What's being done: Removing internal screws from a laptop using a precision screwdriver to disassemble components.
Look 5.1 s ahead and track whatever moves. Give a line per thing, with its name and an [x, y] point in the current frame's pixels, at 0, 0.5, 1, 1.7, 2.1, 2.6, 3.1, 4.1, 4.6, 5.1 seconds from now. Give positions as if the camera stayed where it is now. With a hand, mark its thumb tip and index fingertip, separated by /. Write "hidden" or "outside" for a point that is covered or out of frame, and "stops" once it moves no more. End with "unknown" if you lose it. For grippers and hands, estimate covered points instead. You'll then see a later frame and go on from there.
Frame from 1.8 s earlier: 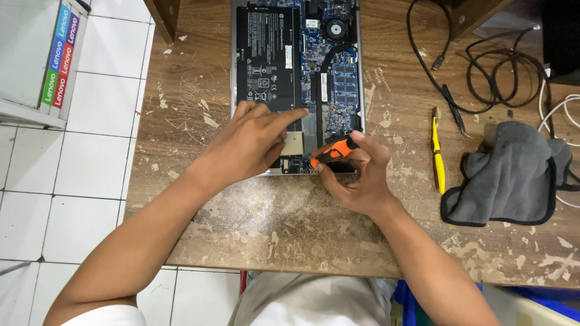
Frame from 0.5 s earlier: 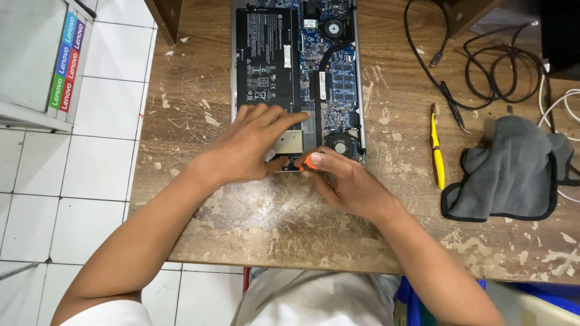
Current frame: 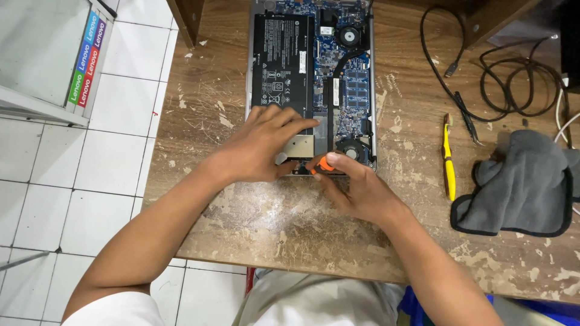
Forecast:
orange and black precision screwdriver: [324, 163] [325, 163] [325, 162] [323, 165] [321, 168] [327, 162] [344, 156] [462, 142] [479, 142] [447, 147]
small beige rectangular card: [299, 146] [299, 146] [299, 146] [299, 146] [300, 146] [296, 149] [297, 151] [384, 163] [414, 158] [402, 155]
left hand: [291, 168]/[314, 127] [290, 168]/[311, 126] [291, 169]/[311, 125] [289, 170]/[312, 125] [283, 164]/[314, 124] [281, 166]/[315, 119] [279, 168]/[315, 105] [367, 179]/[410, 114] [392, 169]/[444, 114] [366, 158]/[396, 121]
right hand: [316, 176]/[323, 152] [318, 175]/[326, 152] [317, 175]/[326, 151] [315, 177]/[321, 157] [315, 177]/[317, 159] [316, 174]/[328, 146] [333, 169]/[361, 140] [430, 151]/[505, 122] [456, 151]/[520, 122] [418, 159]/[482, 124]

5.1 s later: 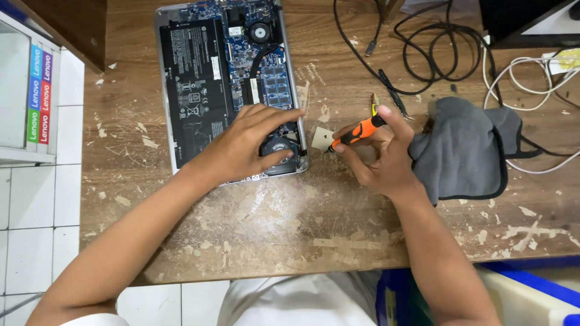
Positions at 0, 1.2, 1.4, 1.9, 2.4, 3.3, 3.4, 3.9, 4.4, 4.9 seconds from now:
orange and black precision screwdriver: [358, 132] [249, 166] [243, 170] [235, 177] [232, 179] [237, 177] [237, 175] [231, 175] [232, 177] [236, 172]
left hand: [287, 156]/[302, 115] [235, 174]/[240, 165] [235, 174]/[240, 165] [236, 180]/[240, 166] [216, 176]/[235, 157] [243, 185]/[221, 187] [243, 182]/[218, 184] [241, 181]/[220, 181] [240, 185]/[218, 183] [237, 186]/[229, 173]
right hand: [339, 147]/[380, 104] [250, 177]/[246, 144] [247, 180]/[236, 149] [242, 186]/[217, 168] [246, 186]/[218, 175] [256, 184]/[220, 172] [254, 183]/[220, 169] [245, 184]/[207, 169] [245, 182]/[213, 172] [250, 179]/[218, 165]

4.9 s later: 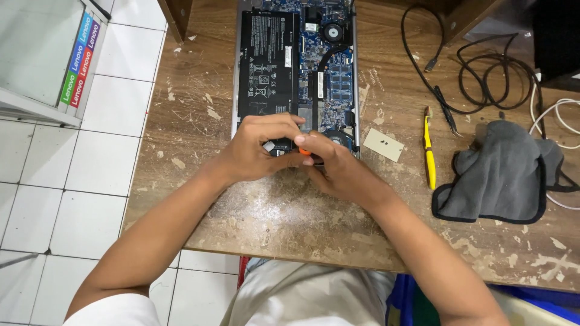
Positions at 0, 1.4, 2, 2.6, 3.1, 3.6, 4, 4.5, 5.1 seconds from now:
orange and black precision screwdriver: [304, 151] [299, 156] [305, 156] [302, 155] [341, 139] [364, 128] [364, 128] [377, 124] [377, 126]
left hand: [314, 161]/[310, 148] [286, 133]/[309, 140] [280, 136]/[306, 137] [280, 134]/[307, 140] [301, 146]/[304, 131] [313, 171]/[304, 158] [311, 168]/[306, 159] [307, 167]/[305, 157] [286, 175]/[284, 165]
right hand: [310, 163]/[296, 139] [304, 166]/[297, 144] [306, 168]/[297, 142] [305, 166]/[296, 143] [330, 154]/[358, 111] [353, 145]/[388, 99] [351, 144]/[387, 100] [361, 140]/[407, 94] [361, 141]/[409, 95]

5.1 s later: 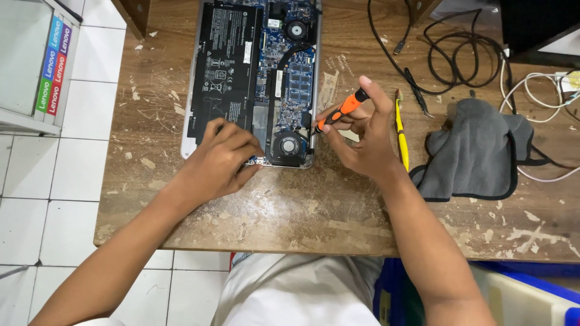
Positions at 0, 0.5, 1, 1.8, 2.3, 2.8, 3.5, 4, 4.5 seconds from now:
orange and black precision screwdriver: [341, 111] [330, 115] [339, 111] [342, 109] [349, 106] [375, 94] [378, 89] [373, 90] [354, 104]
opened laptop with exposed internals: [255, 79] [240, 92] [241, 89] [225, 98] [221, 115] [232, 119] [235, 106] stops
left hand: [259, 167]/[257, 158] [256, 176]/[244, 166] [303, 166]/[293, 127] [241, 198]/[249, 168] [200, 212]/[219, 195] [172, 201]/[195, 193] [162, 177]/[185, 164] [294, 180]/[298, 141] [295, 142]/[288, 144]
right hand: [329, 127]/[367, 77] [318, 133]/[350, 84] [327, 125]/[364, 77] [329, 126]/[366, 77] [332, 124]/[379, 73] [352, 106]/[416, 57] [353, 103]/[412, 53] [350, 105]/[404, 54] [338, 123]/[370, 72]

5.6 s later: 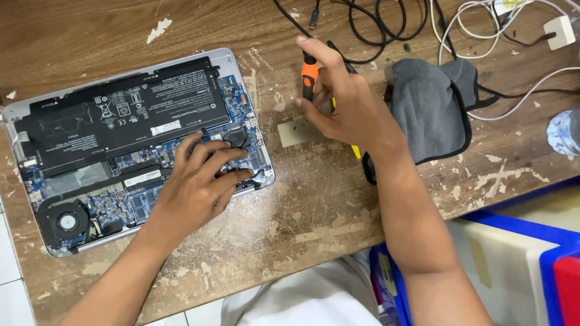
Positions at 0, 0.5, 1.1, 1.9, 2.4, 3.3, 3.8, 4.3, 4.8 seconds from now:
orange and black precision screwdriver: [309, 77] [303, 77] [301, 84] [259, 130] [261, 128] [260, 129] [260, 130] [260, 133] [258, 137]
left hand: [239, 184]/[249, 176] [239, 179]/[246, 176] [232, 172]/[245, 168] [244, 180]/[236, 169] [237, 177]/[234, 175] [233, 172]/[227, 176] [233, 171]/[227, 175] [234, 171]/[227, 174] [235, 173]/[231, 158]
right hand: [300, 102]/[303, 43] [298, 103]/[297, 45] [285, 105]/[307, 40] [250, 149]/[268, 89] [253, 149]/[275, 84] [251, 148]/[280, 84] [249, 149]/[279, 86] [249, 153]/[273, 95] [249, 156]/[269, 100]

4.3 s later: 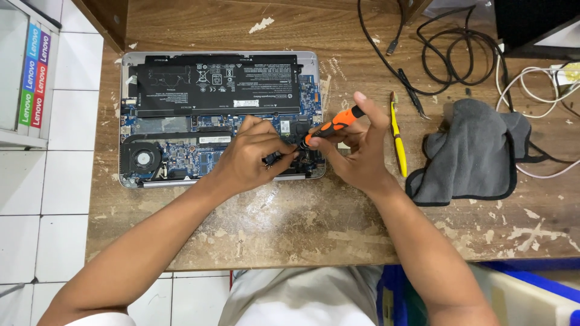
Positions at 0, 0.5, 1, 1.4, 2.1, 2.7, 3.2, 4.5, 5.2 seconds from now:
orange and black precision screwdriver: [334, 124] [334, 126] [339, 127] [332, 132] [335, 130] [332, 134] [332, 136] [324, 141] [321, 142]
left hand: [295, 154]/[289, 155] [296, 155]/[298, 141] [291, 163]/[293, 164] [295, 156]/[297, 151] [299, 161]/[295, 158] [297, 160]/[293, 155] [294, 162]/[288, 158] [295, 156]/[290, 154] [292, 160]/[293, 153]
right hand: [316, 141]/[361, 93] [316, 143]/[359, 95] [319, 143]/[351, 95] [318, 147]/[340, 102] [319, 145]/[342, 99] [319, 146]/[341, 102] [319, 148]/[341, 106] [312, 153]/[326, 115] [310, 155]/[322, 117]

